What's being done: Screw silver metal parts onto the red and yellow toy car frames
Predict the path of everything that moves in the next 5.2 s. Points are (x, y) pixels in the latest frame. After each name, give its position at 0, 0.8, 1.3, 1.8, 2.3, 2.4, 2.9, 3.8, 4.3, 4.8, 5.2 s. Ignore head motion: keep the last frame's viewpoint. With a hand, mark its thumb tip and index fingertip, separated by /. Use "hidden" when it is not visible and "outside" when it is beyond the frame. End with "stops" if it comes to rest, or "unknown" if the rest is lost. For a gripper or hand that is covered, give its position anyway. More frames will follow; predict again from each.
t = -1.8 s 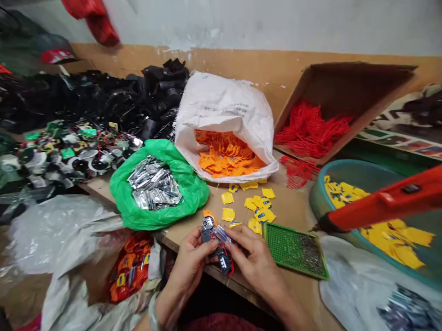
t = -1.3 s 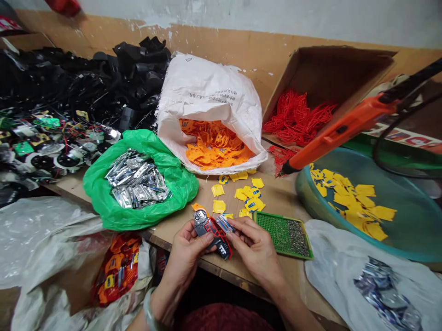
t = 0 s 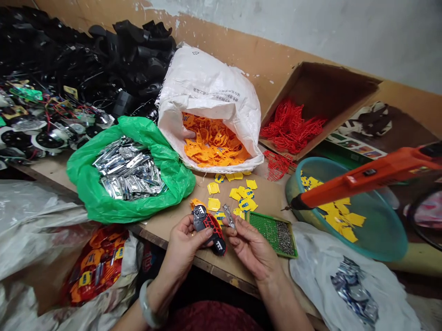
red and yellow toy car: (208, 229) (195, 237) (197, 245) (216, 249) (234, 252) (240, 252) (241, 252) (229, 244) stops
silver metal part: (229, 217) (221, 223) (222, 233) hidden hidden hidden hidden hidden hidden hidden hidden
silver metal part: hidden hidden hidden hidden hidden (373, 287) (329, 275) (254, 234) (252, 233) (238, 241) (242, 240)
left hand: (215, 227)/(207, 220) (200, 233)/(193, 227) (200, 243)/(194, 226) unknown
right hand: (234, 223)/(230, 217) (223, 231)/(223, 221) (250, 255)/(241, 242) (359, 283)/(347, 263) (365, 281)/(357, 280) (371, 283)/(366, 277) (336, 271)/(338, 263) (255, 240)/(249, 230) (254, 241)/(250, 231) (239, 251)/(236, 235) (243, 249)/(241, 235)

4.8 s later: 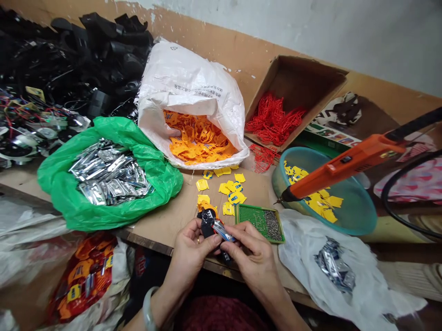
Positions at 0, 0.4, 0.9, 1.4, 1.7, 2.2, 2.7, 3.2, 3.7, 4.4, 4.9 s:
red and yellow toy car: (215, 235) (215, 238) (211, 235) (215, 237) (214, 235) (214, 234) (210, 229) (212, 242) (226, 242) (229, 245) (231, 244)
silver metal part: (222, 232) (227, 231) (228, 229) (222, 233) (222, 232) (220, 233) (215, 231) (212, 239) (226, 240) (230, 242) (231, 241)
orange electric screwdriver: (338, 168) (338, 168) (338, 168) (338, 168) (338, 168) (338, 168) (338, 168) (338, 163) (387, 179) (336, 209) (350, 205)
left hand: (226, 234)/(215, 229) (220, 233)/(213, 226) (215, 230)/(208, 222) (221, 234)/(212, 224) (222, 234)/(213, 225) (220, 232)/(213, 225) (220, 229)/(212, 220) (219, 235)/(213, 229) (234, 236)/(226, 229) (235, 234)/(230, 227) (239, 236)/(232, 228)
right hand: (225, 241)/(220, 227) (229, 239)/(225, 226) (229, 237)/(225, 225) (223, 240)/(219, 228) (221, 239)/(218, 228) (216, 240)/(217, 234) (218, 242)/(210, 241) (295, 181)/(335, 165) (312, 196)/(324, 180) (286, 202)/(287, 199) (295, 199)/(295, 195)

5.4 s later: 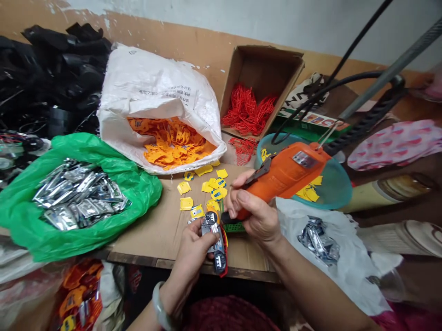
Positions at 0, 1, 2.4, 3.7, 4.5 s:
orange electric screwdriver: (278, 179) hidden (299, 192) (288, 188) (299, 201)

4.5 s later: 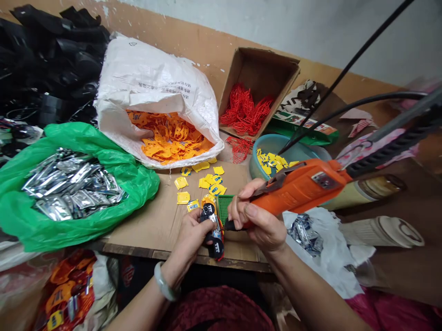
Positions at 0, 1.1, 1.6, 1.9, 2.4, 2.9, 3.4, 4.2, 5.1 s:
red and yellow toy car: (213, 228) (212, 229) (187, 230) (184, 239) (163, 248) (154, 250) (146, 253) (163, 247) (172, 239)
silver metal part: hidden hidden hidden hidden (193, 219) (181, 224) (178, 220) (198, 216) (187, 230)
silver metal part: (215, 226) (214, 227) (178, 239) (172, 248) hidden hidden hidden hidden hidden
orange electric screwdriver: (291, 192) (272, 203) (275, 158) (268, 128) stops
left hand: (216, 222)/(214, 218) (220, 222)/(211, 220) (180, 234)/(183, 215) (173, 239)/(179, 219) (166, 240)/(164, 227) (152, 243)/(156, 228) (137, 249)/(143, 232) (159, 242)/(164, 226) (176, 236)/(172, 216)
right hand: (246, 205)/(245, 196) (225, 221)/(229, 211) (245, 199)/(269, 175) (193, 243)/(193, 217) (194, 226)/(190, 222) (195, 226)/(191, 225) (183, 225)/(180, 224) (193, 218)/(195, 215) (184, 216)/(186, 223)

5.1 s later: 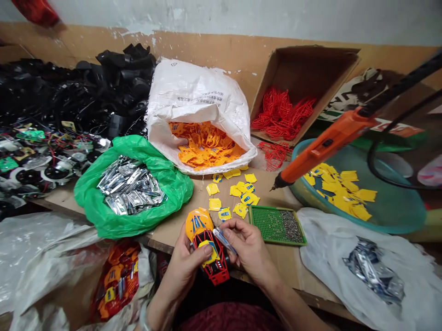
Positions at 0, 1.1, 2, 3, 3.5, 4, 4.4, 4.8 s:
red and yellow toy car: (208, 246) (214, 245) (211, 241) (214, 237) (225, 243) (229, 238) (234, 238) (235, 238)
silver metal part: (223, 240) (228, 242) (221, 240) (223, 234) (226, 241) (230, 237) (236, 237) (238, 237)
orange electric screwdriver: (323, 147) (323, 147) (323, 147) (323, 147) (317, 134) (369, 174) (360, 211) (351, 212)
left hand: (213, 245)/(206, 223) (224, 243)/(214, 219) (222, 233)/(213, 223) (233, 238)/(219, 222) (233, 237)/(227, 228) (238, 232)/(232, 222) (244, 232)/(235, 224) (245, 232)/(236, 223)
right hand: (221, 226)/(221, 232) (229, 228)/(225, 231) (221, 254)/(216, 240) (227, 249)/(229, 231) (275, 159)/(303, 141) (302, 183)/(307, 176) (301, 205)/(308, 202) (300, 207)/(305, 204)

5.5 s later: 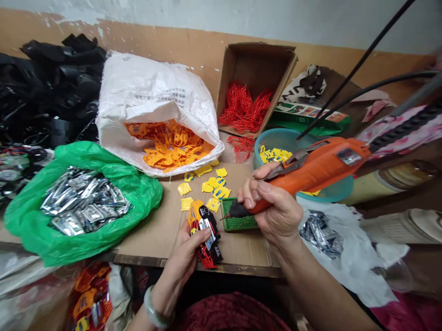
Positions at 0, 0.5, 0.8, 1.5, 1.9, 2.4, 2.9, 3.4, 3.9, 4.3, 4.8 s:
orange electric screwdriver: (304, 177) (265, 172) (262, 173) (256, 174) (278, 179) (299, 191) (295, 193) (319, 184) (281, 194) (276, 195) (277, 196)
right hand: (259, 181)/(261, 175) (228, 184)/(229, 179) (225, 186)/(228, 179) (220, 189)/(225, 184) (237, 188)/(242, 182) (263, 193)/(267, 189) (261, 195)/(265, 191) (268, 192)/(273, 185) (239, 203)/(244, 196) (235, 209)/(238, 200) (233, 211)/(238, 201)

